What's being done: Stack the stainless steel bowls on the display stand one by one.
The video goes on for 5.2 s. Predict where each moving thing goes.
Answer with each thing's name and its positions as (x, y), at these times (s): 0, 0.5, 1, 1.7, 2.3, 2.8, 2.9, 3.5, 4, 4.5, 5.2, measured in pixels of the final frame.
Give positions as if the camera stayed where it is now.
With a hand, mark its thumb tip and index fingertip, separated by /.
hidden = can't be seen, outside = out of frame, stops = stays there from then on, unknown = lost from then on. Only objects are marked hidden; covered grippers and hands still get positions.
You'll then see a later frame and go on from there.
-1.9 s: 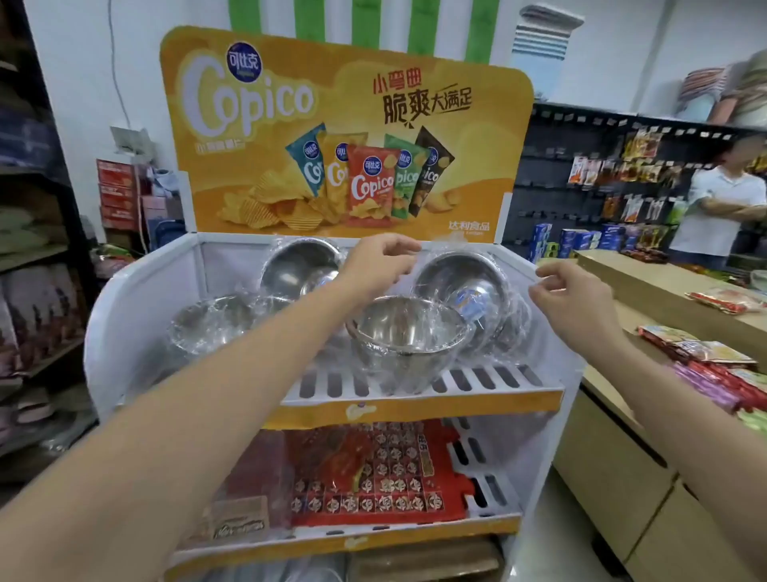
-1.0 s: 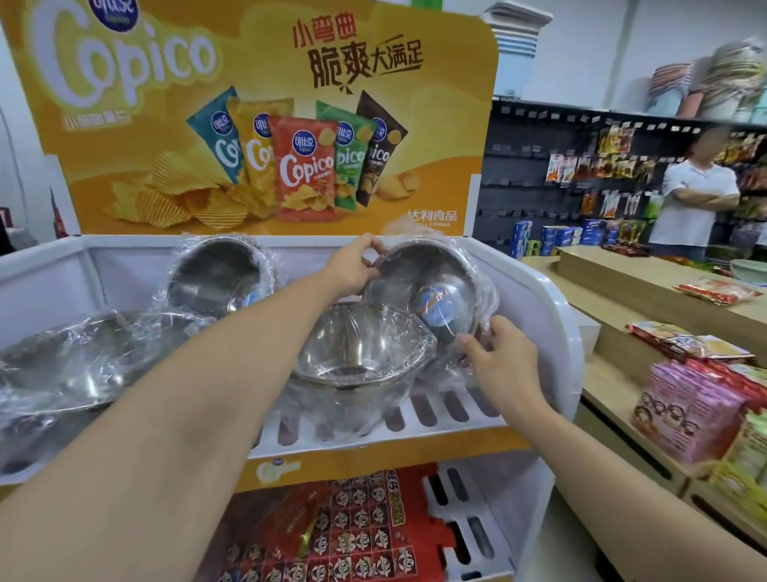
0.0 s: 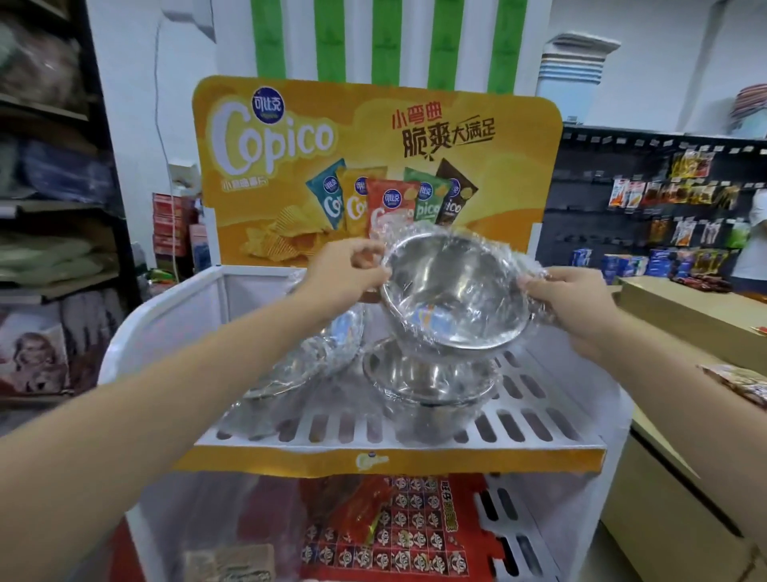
plastic-wrapped steel bowl: (455, 292) (429, 346) (429, 354) (431, 363) (418, 386) stops
plastic-wrapped steel bowl: (283, 377) (283, 377) (283, 377) (283, 377) (263, 375) (262, 367) (264, 351) (409, 297) (432, 337) (430, 346) (428, 360)
left hand: (390, 278)/(387, 253) (390, 367)/(370, 314) (400, 380)/(376, 305) (400, 388)/(388, 330) (194, 351)/(203, 338) (195, 365)/(191, 345) (197, 364)/(190, 338) (367, 321)/(352, 288) (403, 352)/(371, 315) (391, 359)/(377, 305) (387, 370)/(378, 324)
right hand: (514, 281)/(524, 300) (478, 363)/(477, 334) (472, 380)/(474, 310) (477, 392)/(463, 336) (321, 360)/(324, 358) (299, 364)/(319, 350) (302, 360)/(323, 340) (469, 306)/(482, 278) (490, 348)/(498, 324) (468, 361)/(473, 314) (472, 371)/(462, 335)

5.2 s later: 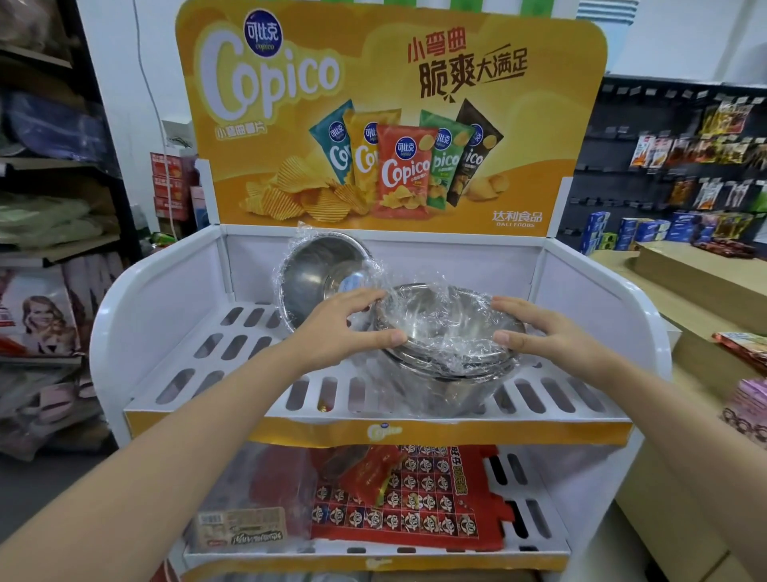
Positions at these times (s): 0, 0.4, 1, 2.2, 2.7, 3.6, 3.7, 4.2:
plastic-wrapped steel bowl: (447, 326) (443, 341) (443, 341) (443, 341) (443, 341) (443, 341) (443, 341) (453, 357)
plastic-wrapped steel bowl: (325, 276) (325, 276) (316, 295) (459, 266) (452, 298) (452, 307) stops
left hand: (404, 337)/(391, 287) (335, 300)/(332, 276) (263, 343)/(266, 313) (410, 278)/(409, 234) (409, 290)/(394, 261) (409, 314)/(397, 269) (407, 313)/(385, 263) (409, 333)/(397, 283)
right hand: (497, 339)/(483, 300) (454, 275)/(455, 257) (362, 269)/(366, 258) (536, 253)/(526, 238) (516, 289)/(511, 287) (503, 319)/(494, 274) (504, 311)/(510, 272) (508, 330)/(502, 327)

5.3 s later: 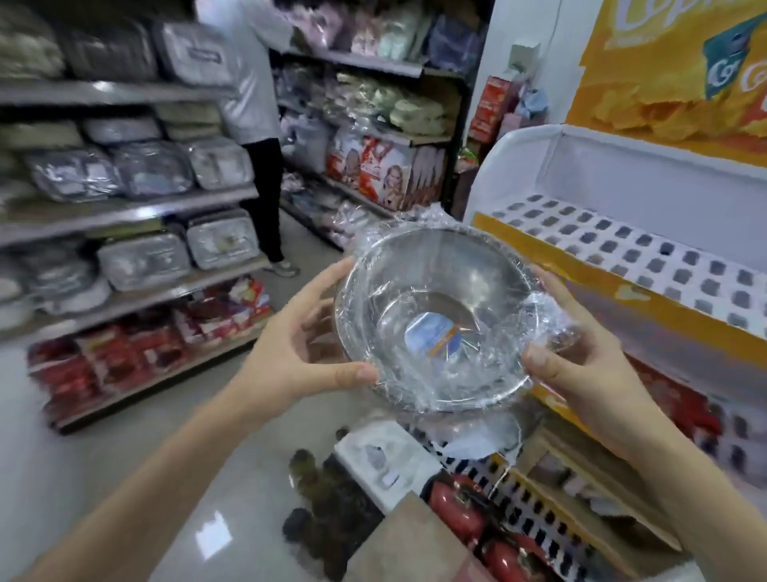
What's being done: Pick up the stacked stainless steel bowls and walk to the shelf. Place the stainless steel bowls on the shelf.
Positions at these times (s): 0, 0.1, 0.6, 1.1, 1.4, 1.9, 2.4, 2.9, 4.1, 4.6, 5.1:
plastic-wrapped steel bowl: (436, 316) (380, 349) outside outside outside outside outside outside outside outside outside
left hand: (378, 383)/(357, 263) (306, 444)/(283, 301) outside outside outside outside outside outside outside outside outside
right hand: (525, 354)/(526, 265) (455, 394)/(461, 289) outside/(15, 461) outside outside outside outside outside outside outside outside

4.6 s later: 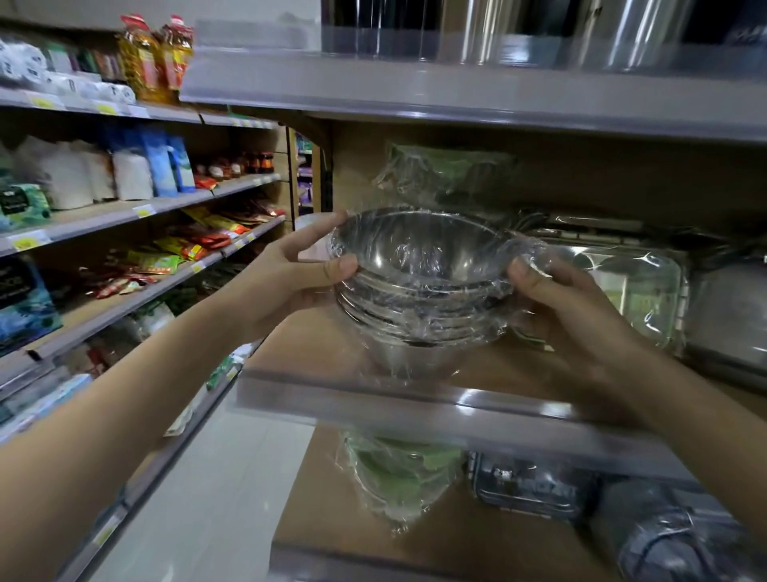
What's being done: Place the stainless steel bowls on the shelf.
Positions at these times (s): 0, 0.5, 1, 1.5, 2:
plastic-wrapped steel bowl: (419, 325) (417, 315) (392, 313) (349, 295) (345, 294)
plastic-wrapped steel bowl: (422, 307) (419, 298) (393, 297) (350, 279) (346, 278)
plastic-wrapped steel bowl: (424, 254) (424, 256) (395, 254) (353, 240) (350, 239)
plastic-wrapped steel bowl: (417, 353) (414, 346) (388, 344) (345, 325) (342, 327)
left hand: (362, 275)/(358, 218) (362, 260)/(359, 216) (347, 347)/(313, 223) (310, 316)/(277, 211) (316, 317)/(273, 220)
right hand: (509, 269)/(492, 258) (507, 266)/(485, 264) (417, 347)/(448, 274) (365, 321)/(410, 257) (367, 323)/(426, 245)

